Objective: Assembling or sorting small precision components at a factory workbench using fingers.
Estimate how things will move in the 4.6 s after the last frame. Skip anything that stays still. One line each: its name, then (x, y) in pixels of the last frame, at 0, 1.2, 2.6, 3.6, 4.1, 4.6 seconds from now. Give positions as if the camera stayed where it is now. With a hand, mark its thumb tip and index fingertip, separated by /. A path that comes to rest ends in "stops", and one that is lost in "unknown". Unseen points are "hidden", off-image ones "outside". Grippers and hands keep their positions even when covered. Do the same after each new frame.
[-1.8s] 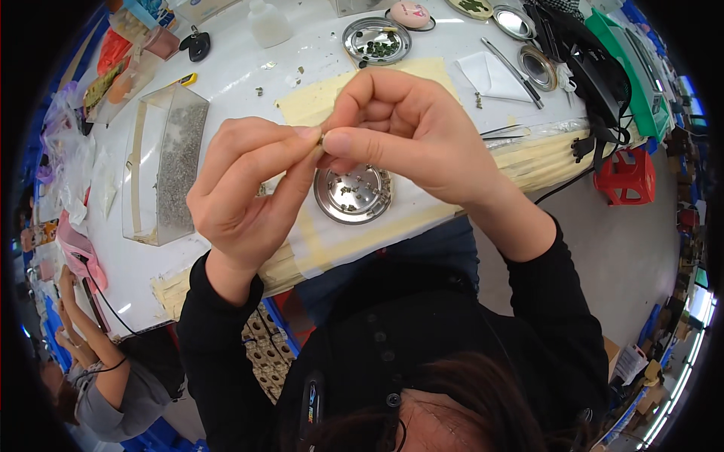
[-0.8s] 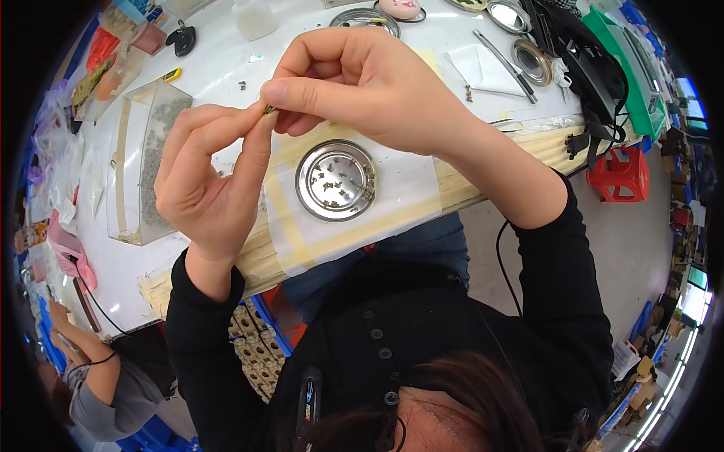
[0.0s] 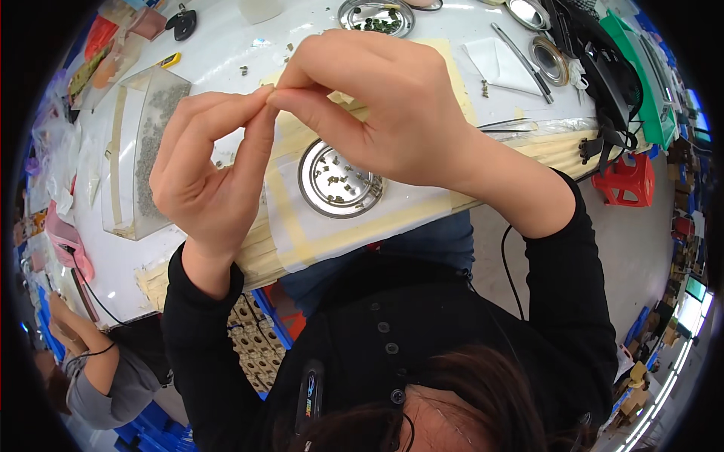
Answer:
tiny metal component with green insert: hidden (320, 203) (317, 141) (355, 144) (348, 135) (356, 143)
left hand: (266, 109)/(262, 92) (302, 192)/(307, 186) (307, 147)/(305, 132) (339, 151)/(344, 134) (334, 144)/(340, 130) (338, 148)/(346, 134)
right hand: (286, 100)/(297, 85) (321, 192)/(331, 183) (322, 137)/(331, 131) (366, 142)/(363, 141) (362, 132)/(363, 125) (364, 141)/(362, 137)

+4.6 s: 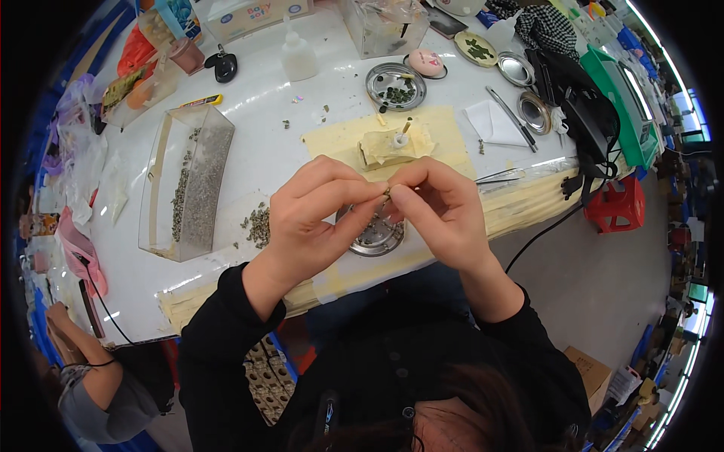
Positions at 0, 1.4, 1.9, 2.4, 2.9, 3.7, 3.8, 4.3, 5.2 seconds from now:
tiny metal component with green insert: (387, 193) (382, 187) (377, 181) stops
needle applicator with yellow handle: (406, 127) (406, 127) (406, 127) (403, 124) (434, 156) (422, 165) (420, 163) (415, 163) (412, 125)
left hand: (372, 197)/(381, 186) (369, 196)/(372, 184) (367, 190)/(367, 179) stops
right hand: (393, 192)/(390, 189) (391, 186)/(385, 188) (417, 145)/(419, 139) (413, 129)/(416, 118) (439, 153)/(436, 144) (435, 161)/(424, 152) (433, 161)/(421, 151) (423, 162)/(416, 152) (418, 126)/(425, 122)

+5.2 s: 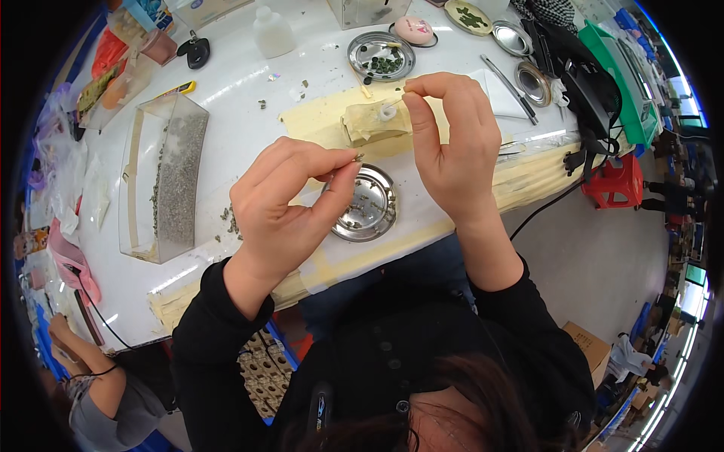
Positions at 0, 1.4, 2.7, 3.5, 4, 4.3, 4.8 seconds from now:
tiny metal component with green insert: (359, 157) (366, 165) (360, 165) (367, 174) (378, 185) stops
left hand: (345, 168)/(348, 155) (351, 173)/(355, 160) (349, 171)/(354, 160) (352, 181)/(361, 171) (360, 194)/(366, 184) stops
right hand: (407, 97)/(415, 93) (373, 157)/(368, 155) (370, 167)/(368, 160) (378, 180)/(375, 172) (454, 153)/(452, 151) (439, 171)/(432, 167) (387, 191)/(393, 185)

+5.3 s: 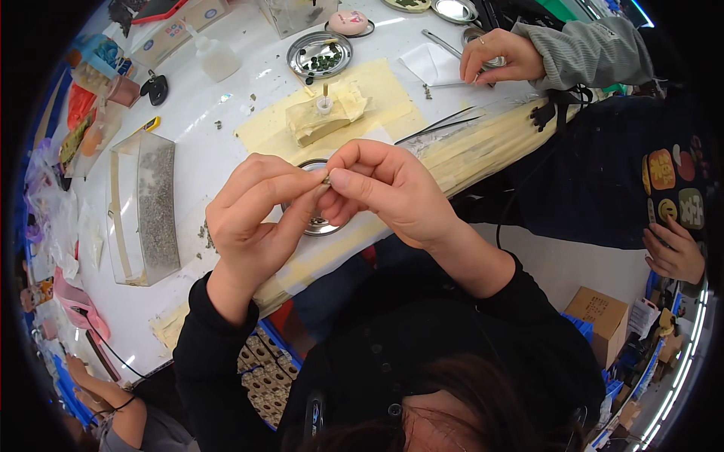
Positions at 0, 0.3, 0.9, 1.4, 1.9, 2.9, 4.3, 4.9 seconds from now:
right hand: (338, 175)/(325, 181) (333, 174)/(325, 175) (336, 170)/(330, 164) (332, 172)/(326, 162) (338, 160)/(321, 164) (332, 173)/(329, 168) (335, 174)/(334, 167) (337, 168)/(328, 170)

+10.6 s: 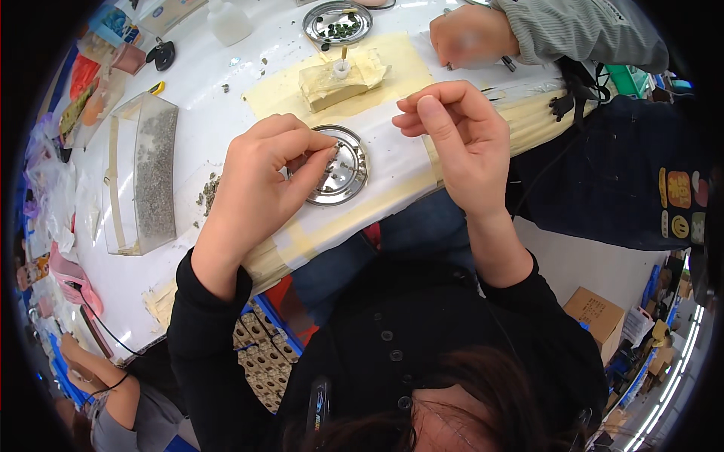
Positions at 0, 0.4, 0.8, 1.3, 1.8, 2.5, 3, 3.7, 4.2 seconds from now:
tiny metal component: hidden hidden hidden hidden hidden (334, 138) (327, 121) (334, 130) (331, 136)
left hand: (322, 153)/(326, 143) (302, 122)/(298, 118) (297, 117)/(288, 120) (298, 109)/(291, 106) (302, 111)/(296, 106) (321, 144)/(339, 139) (311, 140)/(312, 119) (315, 145)/(318, 127) (315, 149)/(317, 132)
right hand: (423, 103)/(414, 101) (466, 105)/(462, 102) (466, 84)/(470, 81) (366, 137)/(370, 131) (348, 151)/(351, 148) (341, 134)/(336, 125) (343, 121)/(335, 117) (344, 123)/(336, 128) (344, 129)/(336, 133)

